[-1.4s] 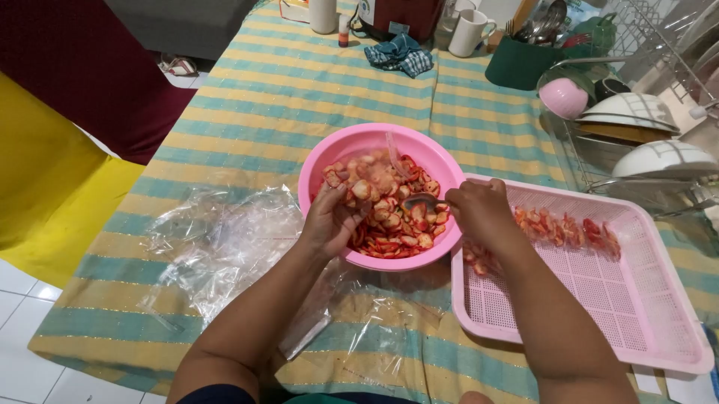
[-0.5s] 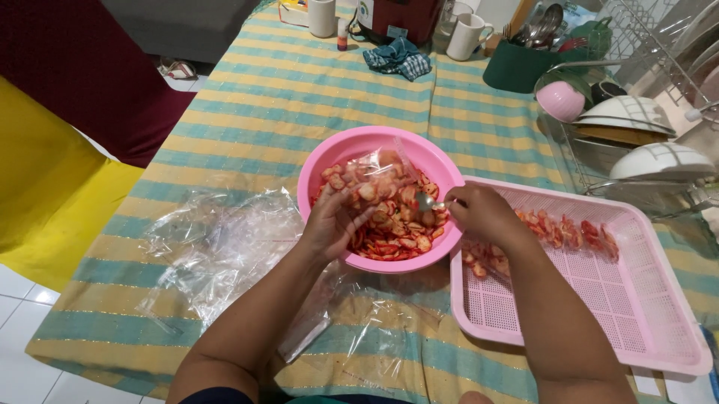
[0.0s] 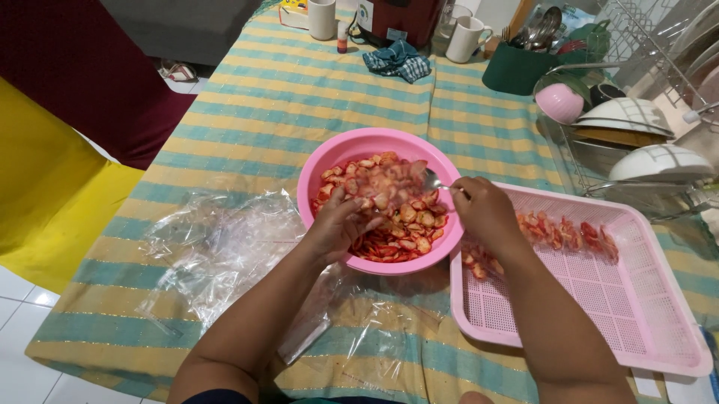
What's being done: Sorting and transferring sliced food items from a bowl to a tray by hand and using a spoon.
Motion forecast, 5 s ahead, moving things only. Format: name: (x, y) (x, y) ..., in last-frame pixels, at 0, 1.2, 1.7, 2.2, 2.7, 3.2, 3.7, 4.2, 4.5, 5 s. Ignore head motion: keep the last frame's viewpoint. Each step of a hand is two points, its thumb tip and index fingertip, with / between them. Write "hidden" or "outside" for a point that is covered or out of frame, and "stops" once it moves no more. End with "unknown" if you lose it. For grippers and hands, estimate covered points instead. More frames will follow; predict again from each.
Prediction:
metal spoon: (445, 186) (419, 214) (425, 216) stops
small clear plastic bag: (384, 186) (376, 182) (396, 208) (401, 229) (400, 223) (395, 222) (394, 232) (395, 223) (400, 222) (402, 219)
left hand: (365, 199)/(358, 180) (352, 194)/(352, 180) (373, 211)/(370, 189) (383, 219)/(385, 191) (385, 231)/(392, 204) (377, 216)/(387, 211) (377, 216)/(388, 208) (365, 201)/(368, 202) (385, 222)/(380, 222) (384, 226)/(379, 220)
right hand: (454, 196)/(449, 192) (432, 214)/(431, 207) (422, 218)/(423, 192) (414, 227)/(412, 215) (414, 216)/(414, 211) (414, 216)/(412, 209) (410, 223)/(404, 216) (426, 215)/(414, 210) (428, 212)/(417, 210) (435, 211)/(419, 198)

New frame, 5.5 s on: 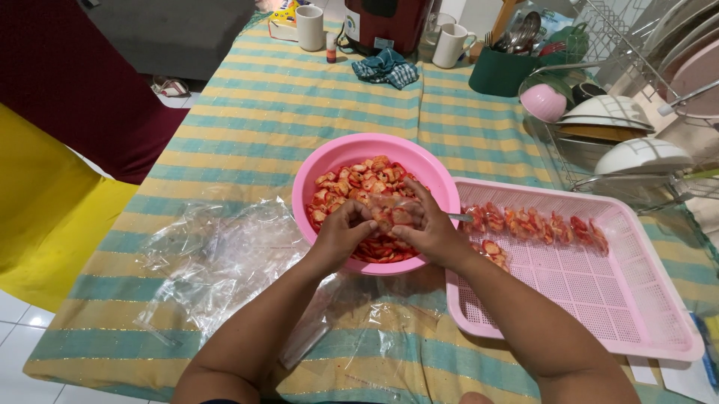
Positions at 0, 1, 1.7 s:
left hand: (375, 225)/(370, 218) (362, 216)/(365, 200) (365, 219)/(358, 188)
right hand: (394, 231)/(407, 173) (406, 221)/(399, 200) (422, 208)/(406, 201)

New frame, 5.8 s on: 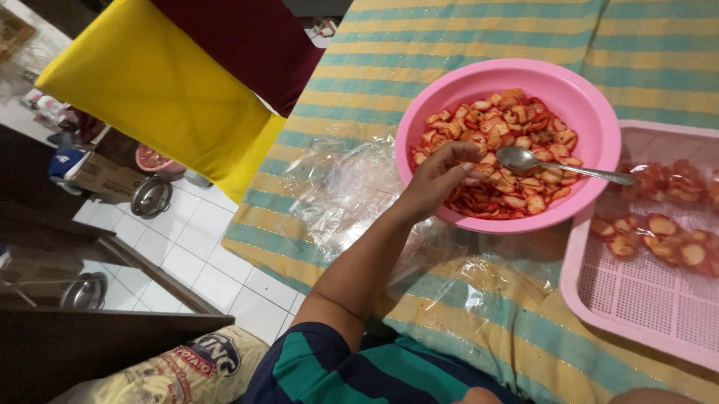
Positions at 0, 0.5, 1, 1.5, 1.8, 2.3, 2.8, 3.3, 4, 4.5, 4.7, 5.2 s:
small clear plastic bag: (506, 264) (506, 264) (506, 264) (506, 264) (501, 260) (515, 222) (504, 157) (514, 154) (504, 150) (508, 150) (498, 151) (495, 162)
left hand: (469, 165)/(477, 146) (467, 164)/(475, 145) (454, 148)/(470, 137) (456, 152)/(468, 138) (455, 154)/(466, 139) (463, 164)/(478, 156) (467, 155)/(483, 147) (466, 150)/(469, 159) (453, 140)/(457, 155) (452, 142)/(457, 154) (459, 146)/(466, 153) (469, 157)/(476, 143)

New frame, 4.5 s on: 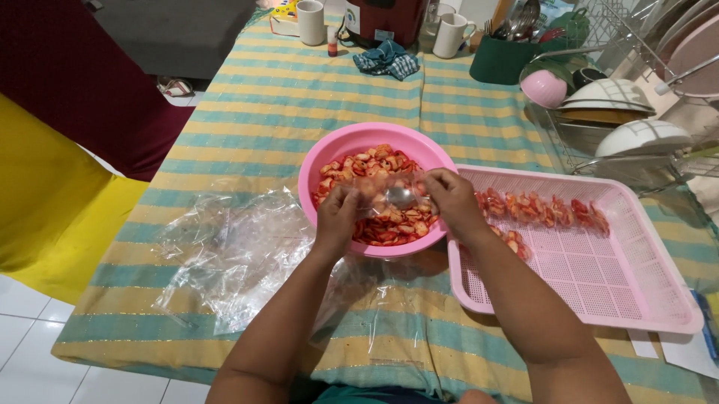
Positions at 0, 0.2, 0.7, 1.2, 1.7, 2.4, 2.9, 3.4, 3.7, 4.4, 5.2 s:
metal spoon: (417, 198) (417, 198) (417, 198) (417, 198) (417, 198) (421, 199) (412, 219) (406, 224) (407, 225) (410, 215) (428, 196)
small clear plastic bag: (391, 194) (385, 195) (385, 205) (379, 201) (368, 198) (360, 193) (359, 193) (359, 189) (359, 189) (358, 184) (379, 197)
left hand: (352, 189)/(358, 199) (360, 192)/(365, 198) (371, 200)/(373, 189) (362, 203)/(353, 168) (352, 190)/(343, 176) (337, 190)/(329, 176) (336, 189)/(329, 175) (337, 188)/(329, 173) (336, 187)/(328, 173) (334, 185)/(321, 169) (369, 195)/(347, 170)
right hand: (428, 182)/(422, 181) (418, 190)/(405, 181) (409, 216)/(389, 194) (383, 229)/(371, 204) (396, 222)/(374, 206) (432, 200)/(430, 198) (424, 220)/(418, 219) (417, 226)/(417, 227) (417, 226)/(417, 228) (421, 216)/(415, 217) (440, 198)/(434, 200)

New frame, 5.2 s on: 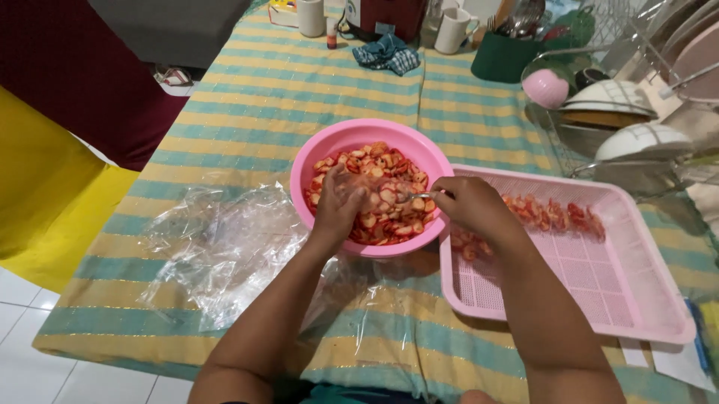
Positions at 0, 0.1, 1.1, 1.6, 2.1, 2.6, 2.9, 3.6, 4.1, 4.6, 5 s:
metal spoon: (422, 195) (426, 194) (420, 135) (413, 169) (409, 193) (403, 210) (403, 219) (427, 180) (421, 201) (420, 204) (433, 182)
small clear plastic bag: (373, 194) (374, 193) (366, 161) (367, 163) (370, 168) stops
left hand: (362, 192)/(340, 165) (368, 193)/(344, 165) (349, 177)/(341, 162) (335, 170)/(343, 160) (338, 175)/(342, 163) stops
right hand: (435, 198)/(429, 200) (437, 197)/(431, 198) (438, 141)/(435, 140) (426, 176)/(420, 174) (428, 202)/(420, 195) (422, 214)/(413, 208) (415, 219)/(407, 214) (441, 186)/(440, 185) (437, 202)/(430, 199) (433, 207)/(423, 205) (446, 188)/(435, 185)

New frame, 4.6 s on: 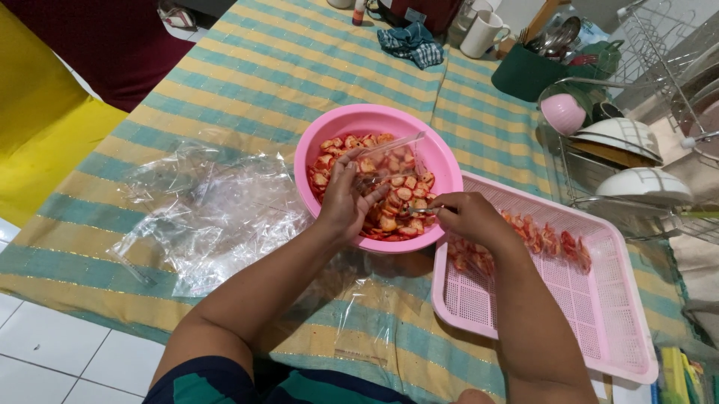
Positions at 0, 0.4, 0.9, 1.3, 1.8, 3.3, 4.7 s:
metal spoon: (427, 209) (445, 189) (449, 184) (434, 184) (453, 160) hidden hidden
small clear plastic bag: (385, 160) (387, 162) (395, 176) (398, 182) (374, 151) (405, 190) (422, 196)
left hand: (349, 163)/(355, 150) (353, 165)/(355, 151) (371, 178)/(366, 156) (373, 181)/(367, 158) (358, 169)/(344, 148) (392, 186)/(376, 155) (402, 206)/(412, 184)
right hand: (439, 214)/(428, 209) (456, 198)/(444, 192) (463, 192)/(454, 187) (445, 190)/(439, 185) (469, 173)/(466, 168) (424, 201)/(428, 190) (443, 190)/(439, 182)

